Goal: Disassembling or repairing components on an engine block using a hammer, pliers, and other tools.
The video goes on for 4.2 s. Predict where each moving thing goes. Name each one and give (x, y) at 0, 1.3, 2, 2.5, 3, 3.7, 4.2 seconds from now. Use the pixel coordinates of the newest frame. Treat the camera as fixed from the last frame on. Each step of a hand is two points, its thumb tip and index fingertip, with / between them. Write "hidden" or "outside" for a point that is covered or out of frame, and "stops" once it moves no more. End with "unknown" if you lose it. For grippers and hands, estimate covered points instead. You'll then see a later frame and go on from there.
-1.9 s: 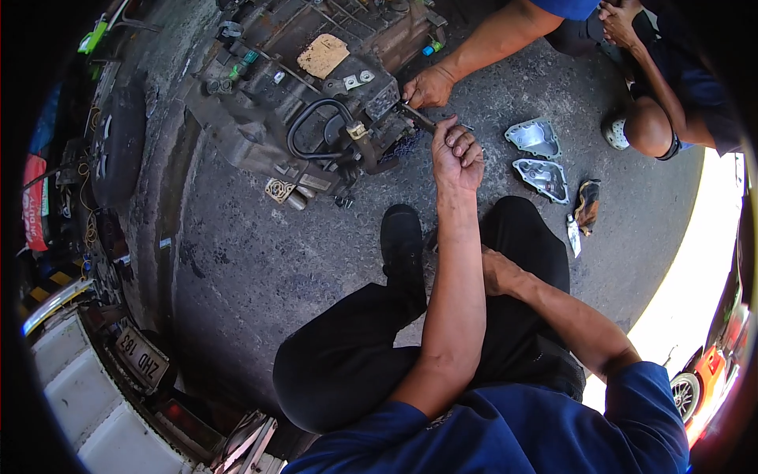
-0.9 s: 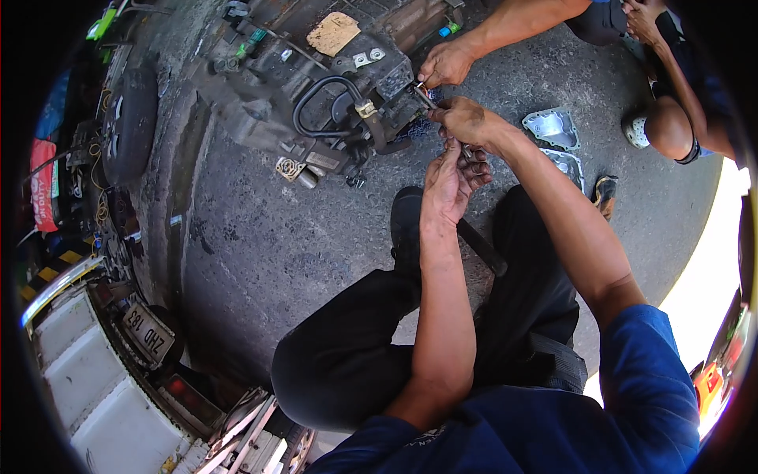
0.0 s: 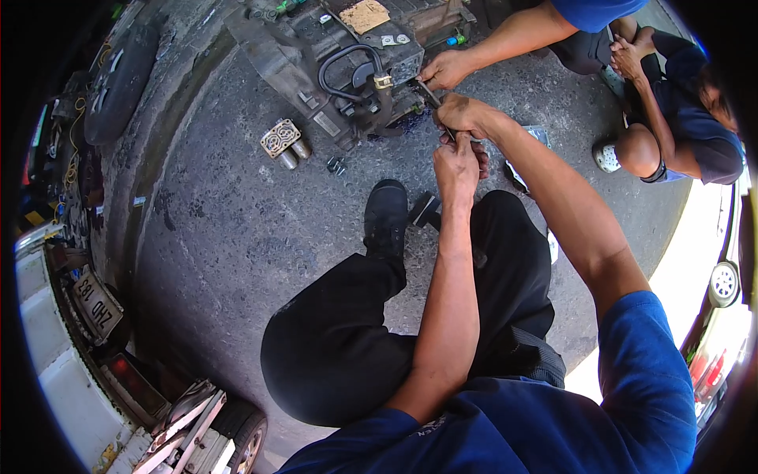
left hand: (462, 124)/(475, 144) (436, 97)/(453, 108) (439, 98)/(450, 110) (440, 95)/(453, 117) (421, 87)/(447, 94) (425, 89)/(450, 96) (429, 90)/(458, 94)
right hand: (439, 120)/(442, 126) (428, 116)/(434, 122) (426, 126)/(433, 120) (424, 124)/(439, 119) (429, 103)/(440, 117) (434, 99)/(450, 112) (442, 104)/(457, 119)

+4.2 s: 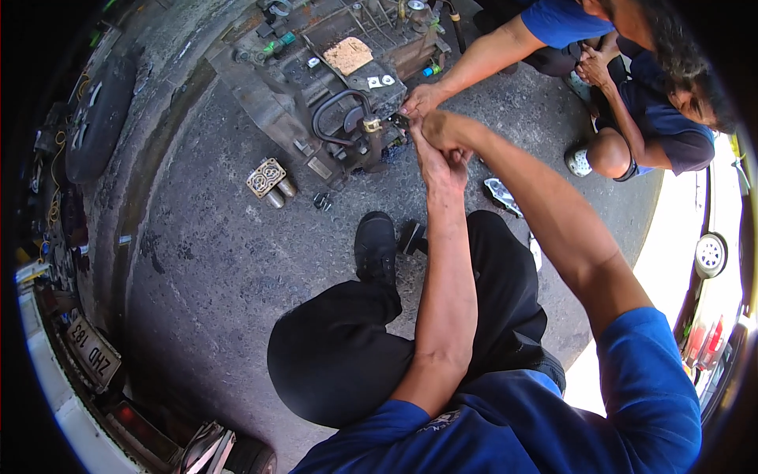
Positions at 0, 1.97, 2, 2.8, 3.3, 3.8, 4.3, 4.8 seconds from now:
left hand: (411, 126)/(438, 128) (426, 124)/(452, 127) (426, 125)/(452, 129) (423, 133)/(443, 132) (434, 141)/(447, 143) (463, 149)/(474, 165) (460, 147)/(479, 165) (426, 145)/(442, 160)
right hand: (422, 136)/(437, 148) (423, 141)/(439, 154) (423, 139)/(439, 152) (430, 145)/(439, 152) (423, 124)/(434, 132) (423, 143)/(434, 149) (435, 151)/(441, 156) (424, 147)/(432, 155)

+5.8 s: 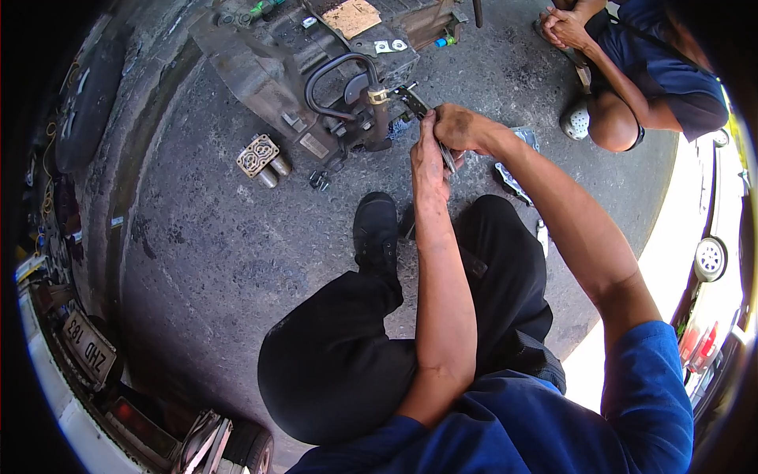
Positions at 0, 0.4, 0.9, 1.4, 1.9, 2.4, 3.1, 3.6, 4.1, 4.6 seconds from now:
left hand: (427, 113)/(447, 123) (422, 112)/(441, 113) (421, 110)/(441, 114) (422, 105)/(431, 114) (421, 105)/(433, 114) (421, 103)/(432, 110) (426, 104)/(439, 112) (427, 108)/(438, 116) (426, 110)/(444, 114) (435, 108)/(437, 118)
right hand: (429, 125)/(437, 140) (426, 130)/(436, 138) (423, 132)/(432, 136) (428, 139)/(433, 151) (428, 141)/(433, 147) (423, 132)/(426, 143) (439, 142)/(439, 138) (431, 128)/(438, 140) (428, 132)/(434, 134) (462, 224)/(470, 222)

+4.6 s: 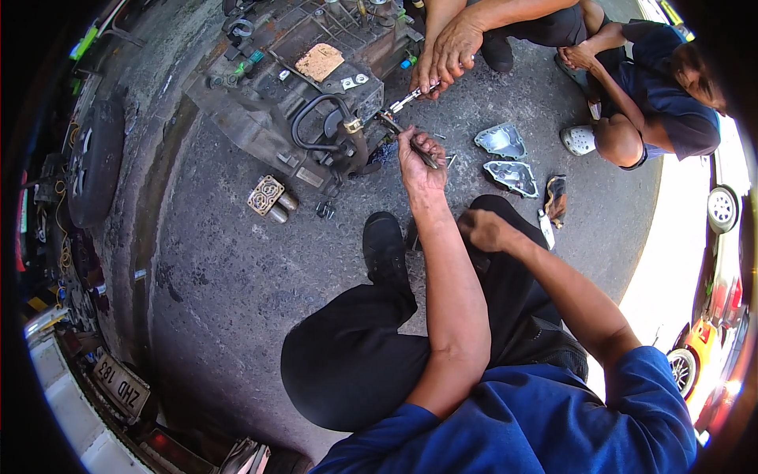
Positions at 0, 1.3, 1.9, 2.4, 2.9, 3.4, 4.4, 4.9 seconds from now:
left hand: (410, 125)/(413, 134) (413, 122)/(412, 140) (407, 117)/(403, 137) (410, 119)/(404, 137) (413, 120)/(409, 137) (319, 78)/(286, 70) (274, 73)/(242, 52) (284, 69)/(237, 54)
right hand: (458, 226)/(467, 223) (432, 226)/(433, 219) (442, 250)/(440, 247) (454, 264)/(446, 244) (448, 261)/(443, 242) (429, 136)/(417, 143) (409, 142)/(413, 152) (435, 179)/(443, 168)

